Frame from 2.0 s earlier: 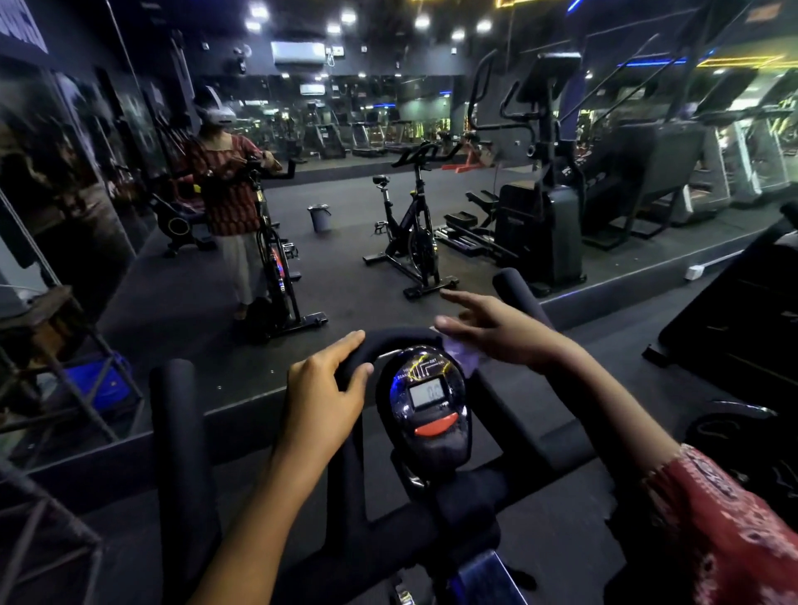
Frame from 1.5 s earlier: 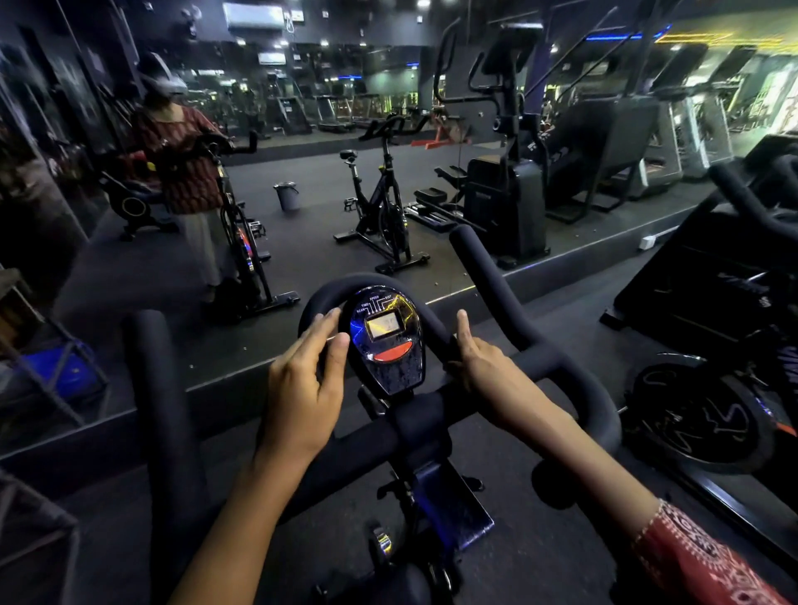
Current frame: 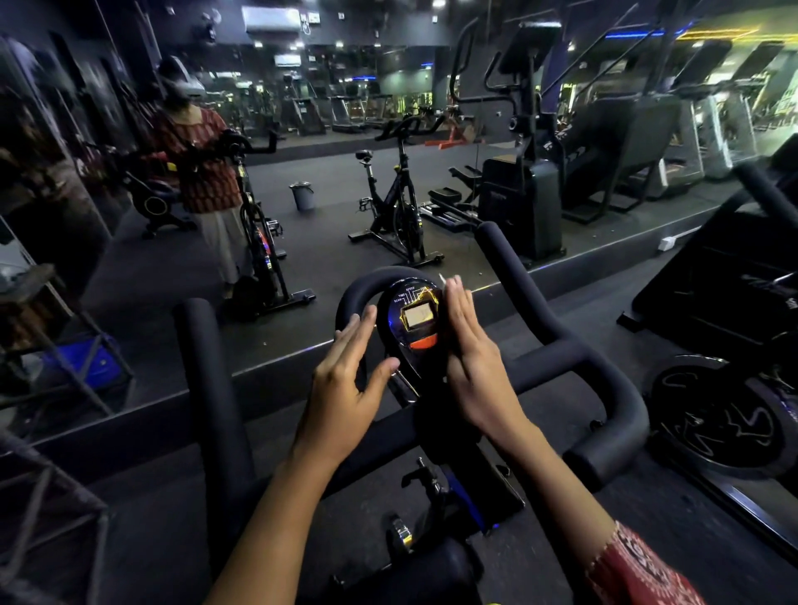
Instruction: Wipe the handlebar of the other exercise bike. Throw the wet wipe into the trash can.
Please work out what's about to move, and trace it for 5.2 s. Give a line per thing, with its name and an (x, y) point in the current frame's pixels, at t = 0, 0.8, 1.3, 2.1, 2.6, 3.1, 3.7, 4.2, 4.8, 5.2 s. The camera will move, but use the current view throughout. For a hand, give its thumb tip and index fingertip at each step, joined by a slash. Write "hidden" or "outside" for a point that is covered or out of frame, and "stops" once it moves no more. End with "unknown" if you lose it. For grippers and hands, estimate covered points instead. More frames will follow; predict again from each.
white wet wipe: (443, 281) (437, 371) (463, 456) (470, 457) (438, 537) (354, 584) (408, 539) (353, 568) hidden hidden
left hand: (396, 355)/(370, 308) (383, 407)/(383, 368) (427, 480)/(417, 430) (437, 546)/(433, 531) outside/(307, 561) outside/(295, 566) outside/(297, 566) outside/(302, 575) unknown
right hand: (453, 355)/(443, 278) (450, 440)/(401, 386) (492, 510)/(458, 465) (494, 532)/(457, 471) (360, 580)/(367, 559) outside/(314, 579) (399, 574)/(421, 521) outside/(351, 586) unknown

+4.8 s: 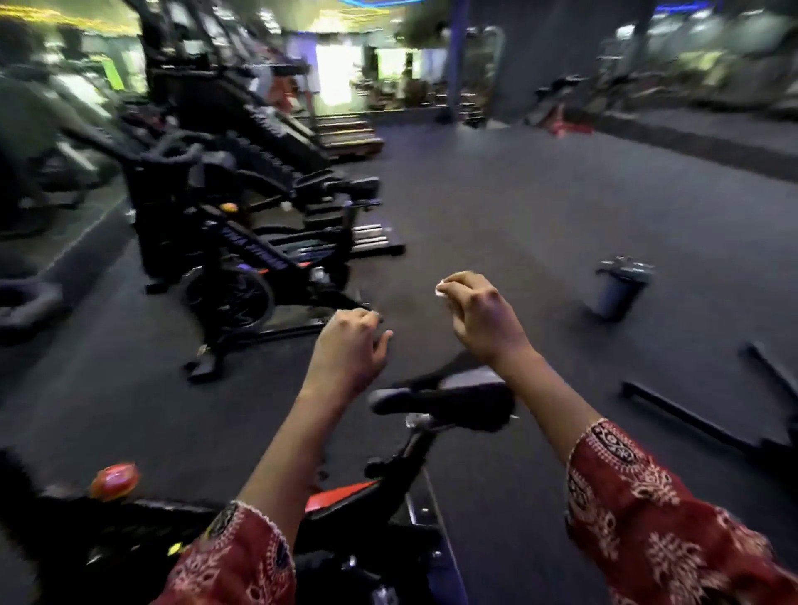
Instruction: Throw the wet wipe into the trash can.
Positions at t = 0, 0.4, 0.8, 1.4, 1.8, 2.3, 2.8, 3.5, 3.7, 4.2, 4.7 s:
white wet wipe: (440, 292) (710, 329) (730, 291) (640, 195) (612, 162) (580, 140) (591, 128) (678, 136) (687, 145) (672, 164) (673, 171)
left hand: (401, 334)/(389, 331) (651, 348)/(637, 344) (671, 296)/(657, 293) (616, 196)/(606, 196) (595, 158)/(587, 159) (569, 139)/(564, 140) (586, 125)/(583, 125) (671, 132)/(673, 133) (682, 141)/(686, 143) (678, 158)/(683, 162) (680, 162)/(685, 166)
right hand: (467, 304)/(456, 300) (725, 333)/(716, 331) (736, 290)/(729, 288) (645, 190)/(641, 191) (615, 156)/(612, 157) (583, 137)/(580, 139) (596, 123)/(593, 125) (680, 133)/(681, 135) (688, 142)/(690, 145) (672, 162)/(674, 166) (672, 169)/(675, 172)

